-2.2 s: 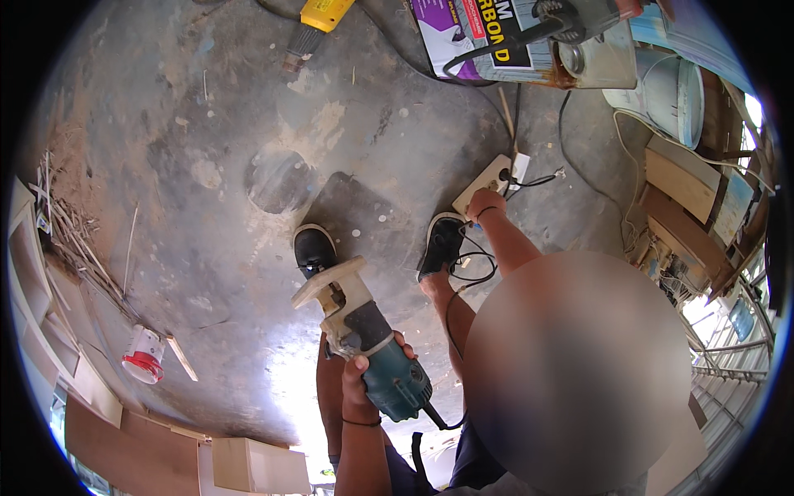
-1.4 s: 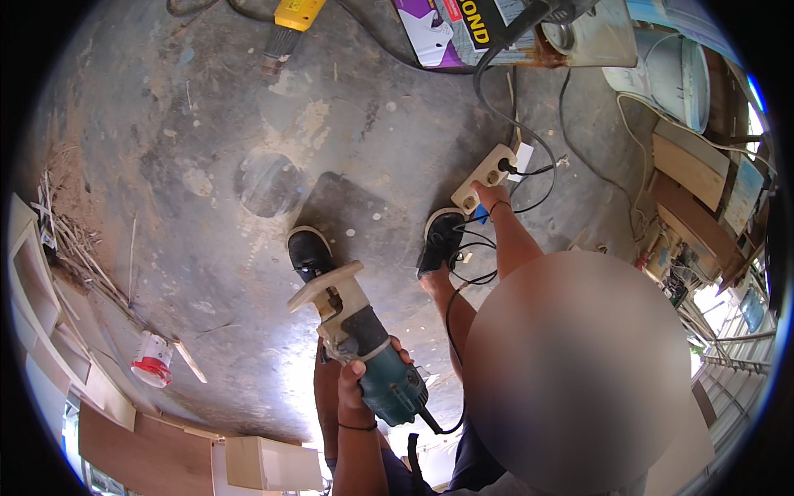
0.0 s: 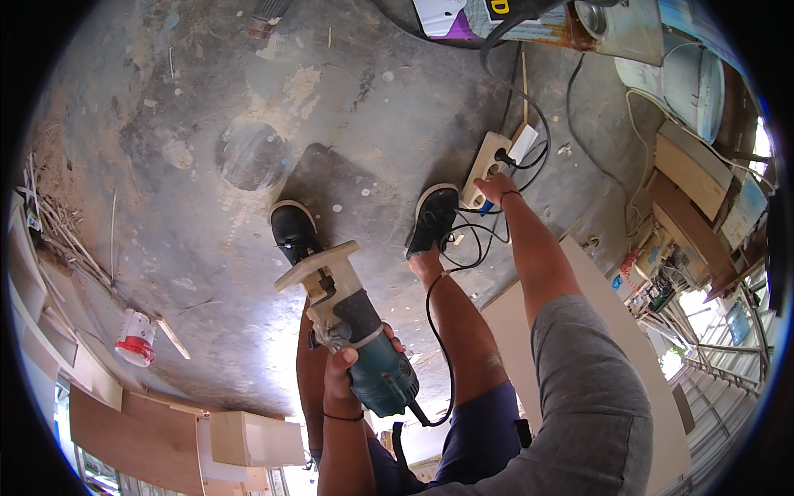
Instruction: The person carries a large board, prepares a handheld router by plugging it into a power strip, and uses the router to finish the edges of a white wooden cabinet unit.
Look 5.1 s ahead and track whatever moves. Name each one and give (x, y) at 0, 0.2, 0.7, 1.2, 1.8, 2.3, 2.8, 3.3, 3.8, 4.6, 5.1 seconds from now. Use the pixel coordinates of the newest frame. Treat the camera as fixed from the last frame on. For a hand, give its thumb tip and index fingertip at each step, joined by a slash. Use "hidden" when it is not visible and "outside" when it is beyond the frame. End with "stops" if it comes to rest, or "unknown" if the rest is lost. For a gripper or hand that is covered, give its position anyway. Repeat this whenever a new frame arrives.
teal handheld trim router: (356, 332) (358, 333) (359, 333) (354, 341) (351, 334) (362, 332) (359, 330) (364, 331) (371, 436) outside outside
beige power strip: (485, 170) (484, 169) (480, 164) (475, 163) (469, 169) (467, 167) (466, 166) (468, 169) (480, 175) (480, 175) hidden
white electrical plug: hidden hidden hidden hidden (470, 178) (473, 173) (459, 189) (467, 199) (534, 236) hidden hidden
left hand: (351, 353)/(382, 326) (353, 353)/(381, 325) (352, 354)/(381, 327) (349, 364)/(378, 336) (344, 356)/(377, 326) (366, 351)/(385, 327) (362, 349)/(382, 327) (367, 351)/(385, 328) (383, 478)/(398, 431) outside outside
right hand: (474, 181)/(488, 185) (473, 181)/(488, 188) (476, 189)/(489, 186) (471, 182)/(475, 182) (463, 194)/(471, 188) (461, 191)/(468, 178) (457, 190)/(467, 165) (463, 203)/(464, 174) (414, 419)/(390, 383) outside outside

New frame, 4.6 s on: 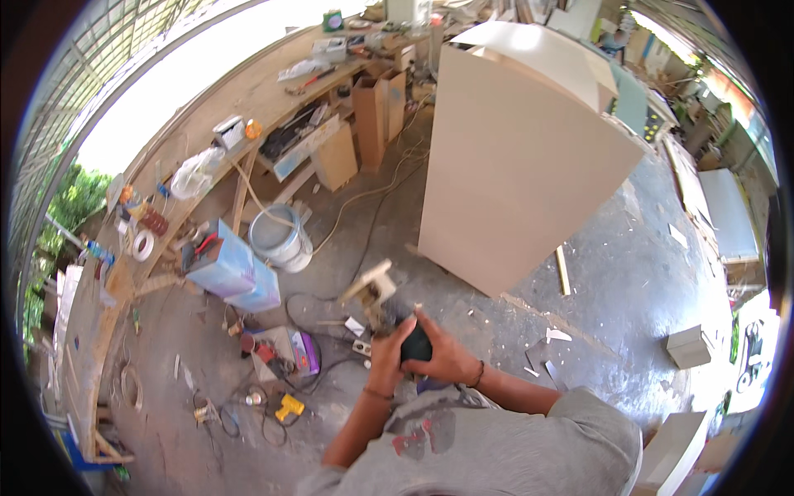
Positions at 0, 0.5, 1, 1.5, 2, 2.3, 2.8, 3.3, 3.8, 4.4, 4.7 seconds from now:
teal handheld trim router: (393, 312) (467, 217) (456, 197) (424, 151) (429, 161) (439, 175) (428, 169) (401, 160) (399, 138) (425, 115) (428, 115)
left hand: (409, 320)/(410, 316) (467, 208)/(484, 215) (467, 204)/(460, 192) (387, 191)/(403, 140) (375, 172)/(409, 150) (380, 181)/(423, 159) (372, 173)/(416, 159) (348, 161)/(394, 151) (375, 130)/(404, 155) (412, 104)/(440, 119) (416, 104)/(443, 120)
right hand: (407, 360)/(418, 311) (466, 310)/(461, 293) (477, 209)/(478, 196) (409, 159)/(416, 160) (435, 164)/(428, 160) (435, 179)/(435, 178) (416, 164)/(427, 171) (392, 159)/(402, 168) (373, 126)/(407, 145) (399, 114)/(439, 123) (404, 114)/(442, 121)

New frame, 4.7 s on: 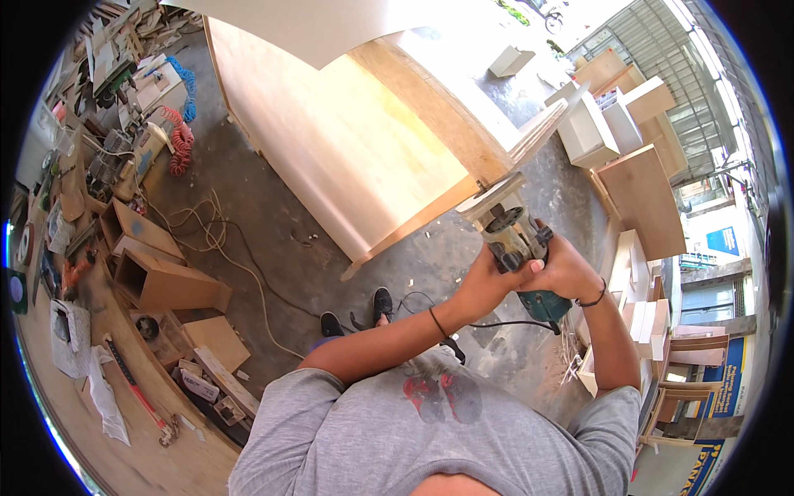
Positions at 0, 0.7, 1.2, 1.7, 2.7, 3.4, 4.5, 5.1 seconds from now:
teal handheld trim router: (521, 250) (519, 243) (518, 244) (500, 248) (445, 260) (418, 265) (418, 262) (449, 254)
left hand: (537, 266)/(525, 233) (537, 257)/(528, 235) (532, 254)/(523, 235) (511, 256)/(504, 243) (441, 262)/(444, 256) (409, 267)/(412, 262) (419, 266)/(416, 267) (457, 259)/(450, 265)
right hand: (518, 285)/(518, 233) (519, 283)/(515, 232) (517, 281)/(511, 230) (500, 280)/(495, 235) (452, 283)/(452, 251) (425, 285)/(427, 255) (422, 284)/(424, 255) (453, 279)/(449, 242)

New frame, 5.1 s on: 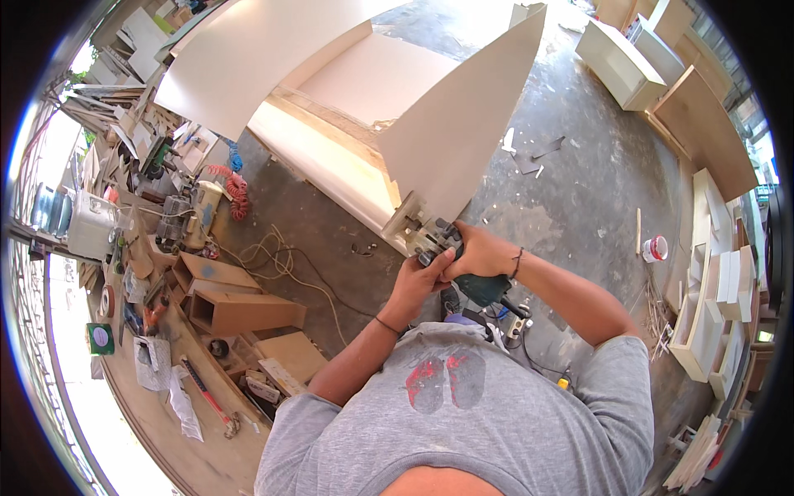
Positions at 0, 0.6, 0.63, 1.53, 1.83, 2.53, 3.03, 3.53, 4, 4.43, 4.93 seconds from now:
teal handheld trim router: (444, 248) (455, 256) (456, 256) (432, 263) (426, 263) (424, 269) (420, 271) stops
left hand: (448, 252)/(450, 259) (464, 261)/(461, 258) (464, 261)/(462, 259) (437, 268)/(437, 271) (431, 269)/(432, 273) (426, 273)/(425, 275) (420, 277)/(419, 280) stops
right hand: (448, 274)/(451, 234) (451, 282)/(457, 241) (451, 282)/(457, 242) (437, 283)/(442, 254) (433, 285)/(438, 257) (428, 287)/(431, 263) (425, 289)/(427, 265) stops

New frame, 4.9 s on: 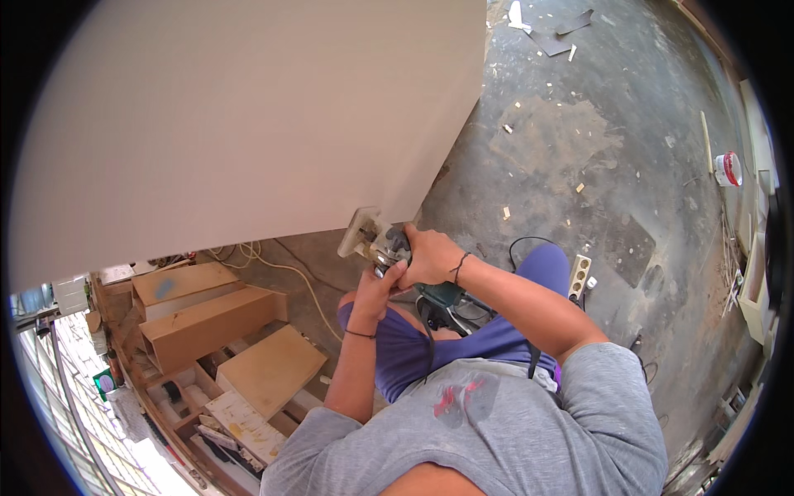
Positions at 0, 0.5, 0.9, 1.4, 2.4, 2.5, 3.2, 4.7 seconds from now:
teal handheld trim router: (397, 252) (404, 242) (408, 243) (414, 241) (421, 238) (422, 237) (425, 237) (440, 250)
left hand: (400, 261)/(401, 256) (407, 251)/(410, 249) (413, 250)/(414, 246) (420, 248)/(418, 245) (427, 245)/(424, 240) (427, 244)/(426, 240) (431, 242)/(429, 241) (447, 260)/(445, 260)
right hand: (404, 281)/(410, 239) (411, 270)/(417, 233) (416, 266)/(419, 230) (424, 263)/(424, 231) (428, 256)/(429, 229) (427, 256)/(430, 228) (430, 255)/(434, 228) (445, 265)/(446, 239)

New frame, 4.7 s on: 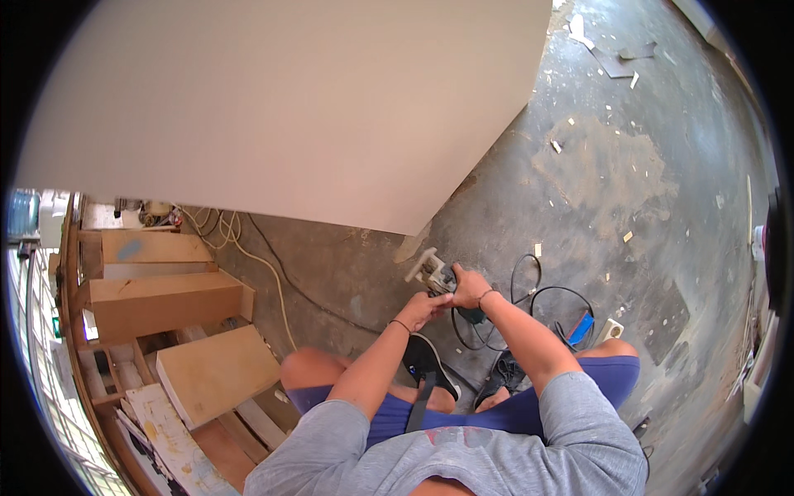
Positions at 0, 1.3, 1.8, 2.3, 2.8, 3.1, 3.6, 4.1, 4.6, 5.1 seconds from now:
teal handheld trim router: (444, 281) (504, 267) (524, 302) (513, 288) (465, 280) (505, 282) (454, 265) (447, 255) (446, 252) (436, 253)
left hand: (450, 296)/(448, 295) (335, 178)/(257, 171) (281, 223)/(229, 201) (412, 276)/(408, 260) (420, 271)/(415, 258) (438, 248)/(419, 223) (438, 272)/(439, 256) (433, 264)/(432, 241) (442, 266)/(434, 238) (431, 269)/(427, 239)
right hand: (446, 301)/(455, 269) (495, 276)/(497, 266) (515, 311)/(522, 295) (501, 322)/(506, 266) (458, 307)/(467, 267) (495, 307)/(504, 273) (444, 292)/(449, 252) (439, 280)/(443, 243) (439, 275)/(441, 246) (429, 282)/(432, 247)

